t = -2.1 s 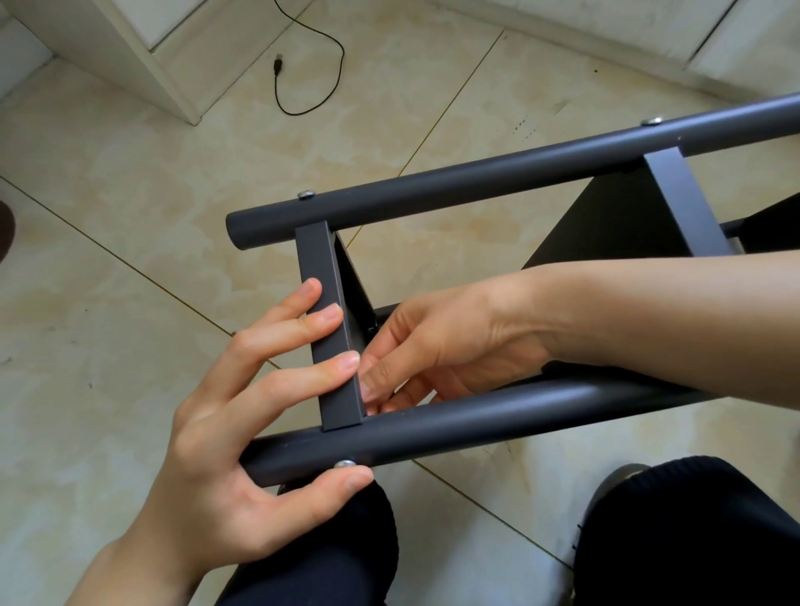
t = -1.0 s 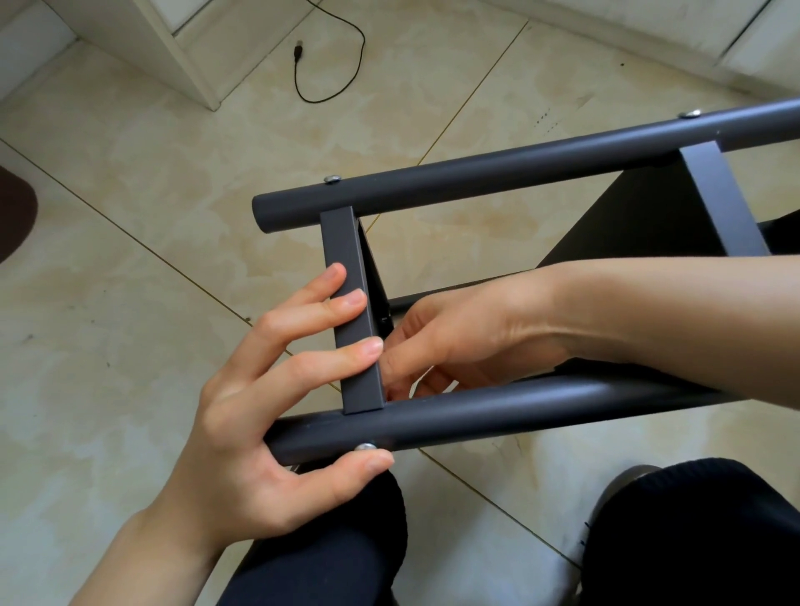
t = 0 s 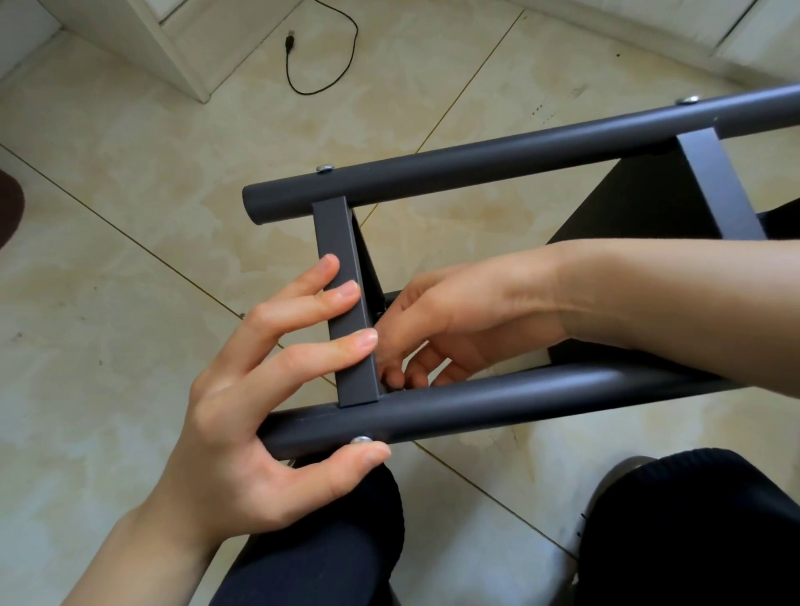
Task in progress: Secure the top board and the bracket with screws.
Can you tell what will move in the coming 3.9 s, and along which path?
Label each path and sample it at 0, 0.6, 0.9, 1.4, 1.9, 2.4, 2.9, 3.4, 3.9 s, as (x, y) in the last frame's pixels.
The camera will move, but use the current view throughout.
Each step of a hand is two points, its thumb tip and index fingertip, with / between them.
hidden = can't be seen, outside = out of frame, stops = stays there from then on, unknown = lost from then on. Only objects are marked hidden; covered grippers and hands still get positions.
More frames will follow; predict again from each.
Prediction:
left hand: (389, 411)/(367, 331) (382, 435)/(377, 284) (383, 432)/(383, 279) (387, 424)/(381, 280) stops
right hand: (365, 375)/(381, 395) (365, 384)/(372, 402) (372, 384)/(373, 400) (367, 385)/(395, 396) (366, 373)/(392, 393) (375, 382)/(392, 392) (370, 382)/(405, 395) (364, 373)/(391, 401) (368, 373)/(385, 388)

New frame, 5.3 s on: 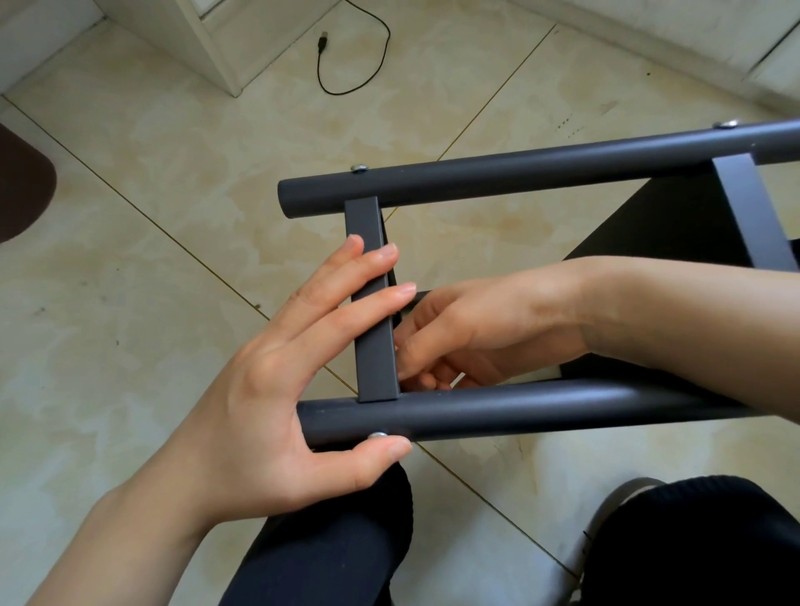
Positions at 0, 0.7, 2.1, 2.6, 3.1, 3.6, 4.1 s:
black three-tier shelf rack: (681, 232) (725, 252) hidden hidden hidden hidden hidden
right hand: (389, 381)/(412, 394) (460, 337)/(480, 363) unknown

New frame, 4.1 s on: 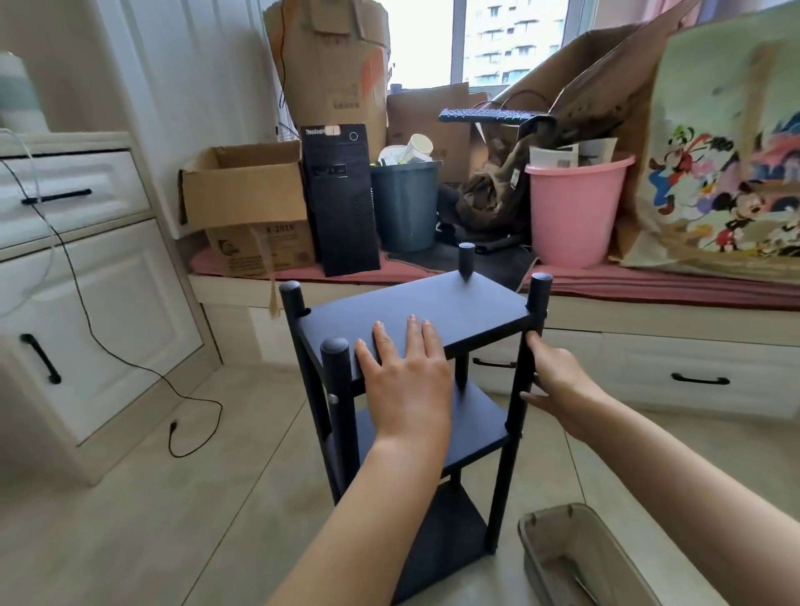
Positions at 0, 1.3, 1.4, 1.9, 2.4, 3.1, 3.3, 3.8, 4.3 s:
black three-tier shelf rack: (456, 422) (406, 449) (405, 450) (399, 454) (404, 460) (407, 470) (416, 471) (404, 432) (404, 438)
left hand: (411, 383)/(420, 306) (330, 350)/(319, 297) (330, 348)/(311, 306) (326, 342)/(333, 331) (391, 400)/(394, 370) (410, 351)/(423, 363) (429, 340)/(451, 348) (489, 342)/(485, 352) (491, 356)/(472, 353)
right hand: (527, 329)/(519, 349) (479, 309)/(456, 329) (473, 318)/(450, 341) (427, 372)/(449, 328) (488, 331)/(488, 356) (498, 325)/(509, 287) (472, 319)/(460, 338) (483, 340)/(504, 353) (489, 349)/(516, 370)

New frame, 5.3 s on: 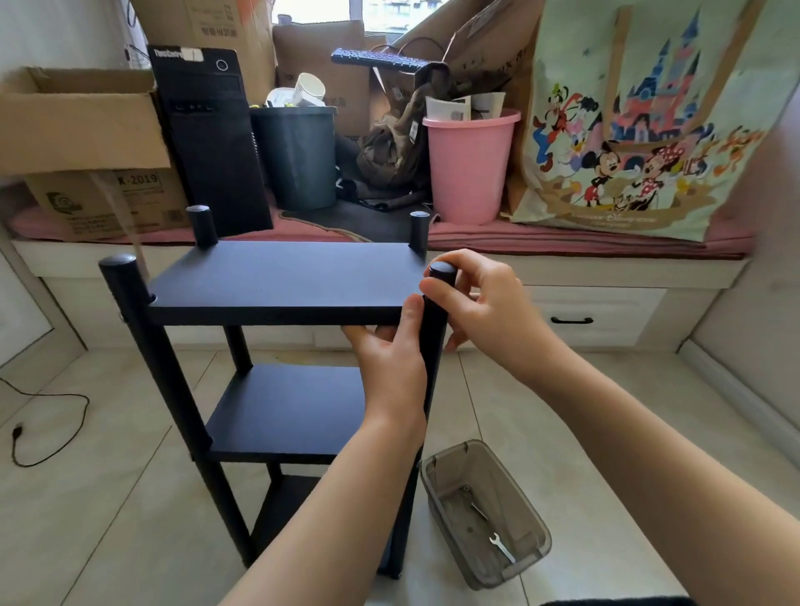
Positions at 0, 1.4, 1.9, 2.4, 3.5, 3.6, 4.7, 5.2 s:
black three-tier shelf rack: (306, 410) (373, 408) (398, 388) (382, 394) (320, 441) (323, 442) (317, 443) (317, 446)
silver screw: (479, 511) hidden hidden hidden (504, 339) (498, 352) (493, 345) (492, 348)
left hand: (414, 296)/(383, 289) (464, 328)/(459, 312) (451, 325)/(457, 327) (459, 333)/(456, 321) (450, 322)/(455, 323) (447, 316)/(456, 320) (437, 315)/(451, 323) (435, 319)/(452, 327)
right hand: (421, 282)/(424, 276) (477, 508)/(486, 510) unknown

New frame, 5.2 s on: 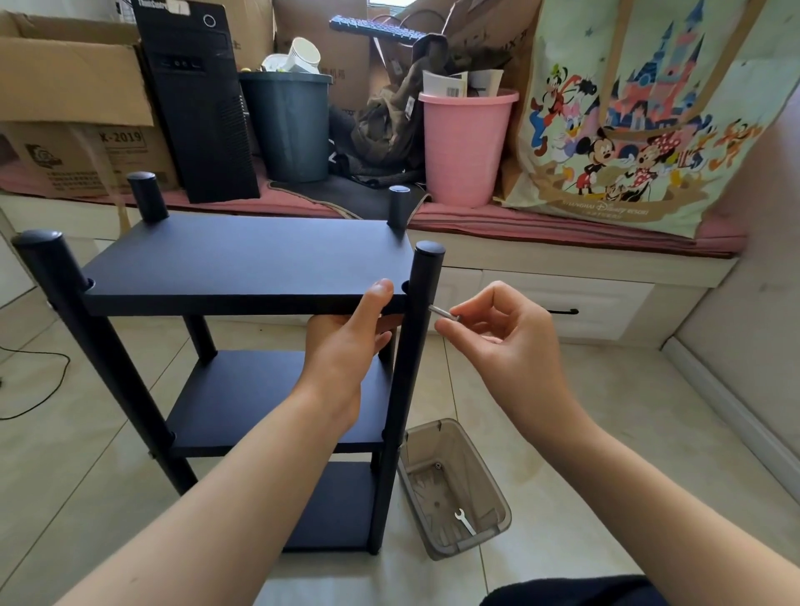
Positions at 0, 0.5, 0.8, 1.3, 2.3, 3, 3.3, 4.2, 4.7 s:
silver screw: (444, 314) (438, 311) (438, 308) (437, 310) (435, 309) (436, 308) (437, 308) (433, 309) (439, 329)
left hand: (388, 281)/(403, 290) (391, 283)/(396, 289) (388, 282)/(395, 289) (387, 280)/(390, 284) (385, 280)/(391, 285) (386, 280)/(393, 286) (387, 279)/(400, 288) (384, 283)/(395, 292) (384, 304)/(392, 322)
right hand: (435, 320)/(457, 326) (425, 314)/(445, 320) (423, 310)/(441, 315) (423, 312)/(444, 319) (420, 310)/(438, 317) (426, 296)/(435, 319) (425, 312)/(441, 320) (431, 310)/(440, 314) (422, 340)/(433, 324)

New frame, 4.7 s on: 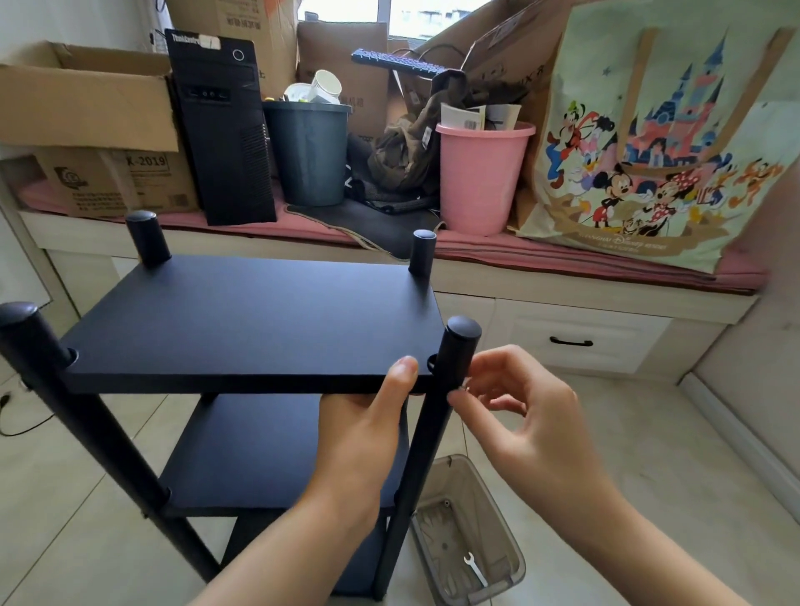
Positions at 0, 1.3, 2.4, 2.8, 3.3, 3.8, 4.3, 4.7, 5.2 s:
black three-tier shelf rack: (265, 444) (255, 470) (270, 461) (281, 454) (278, 453) stops
silver screw: (464, 385) (470, 420) (464, 404) (463, 390) (461, 393) (459, 392) (459, 389) (452, 383) (453, 382)
left hand: (408, 357)/(413, 371) (410, 392)/(414, 408) (409, 373)/(401, 391) (421, 358)/(411, 375) (410, 360)/(407, 365) (411, 357)/(400, 361) (399, 353)/(402, 372) (397, 347)/(411, 371) (399, 345)/(422, 363)
right hand: (446, 394)/(458, 379) (443, 434)/(485, 435) (454, 410)/(475, 406) (440, 399)/(461, 351) (451, 402)/(445, 356) (443, 401)/(448, 370) (458, 393)/(466, 378) (452, 385)/(459, 369) (450, 383)/(441, 321)

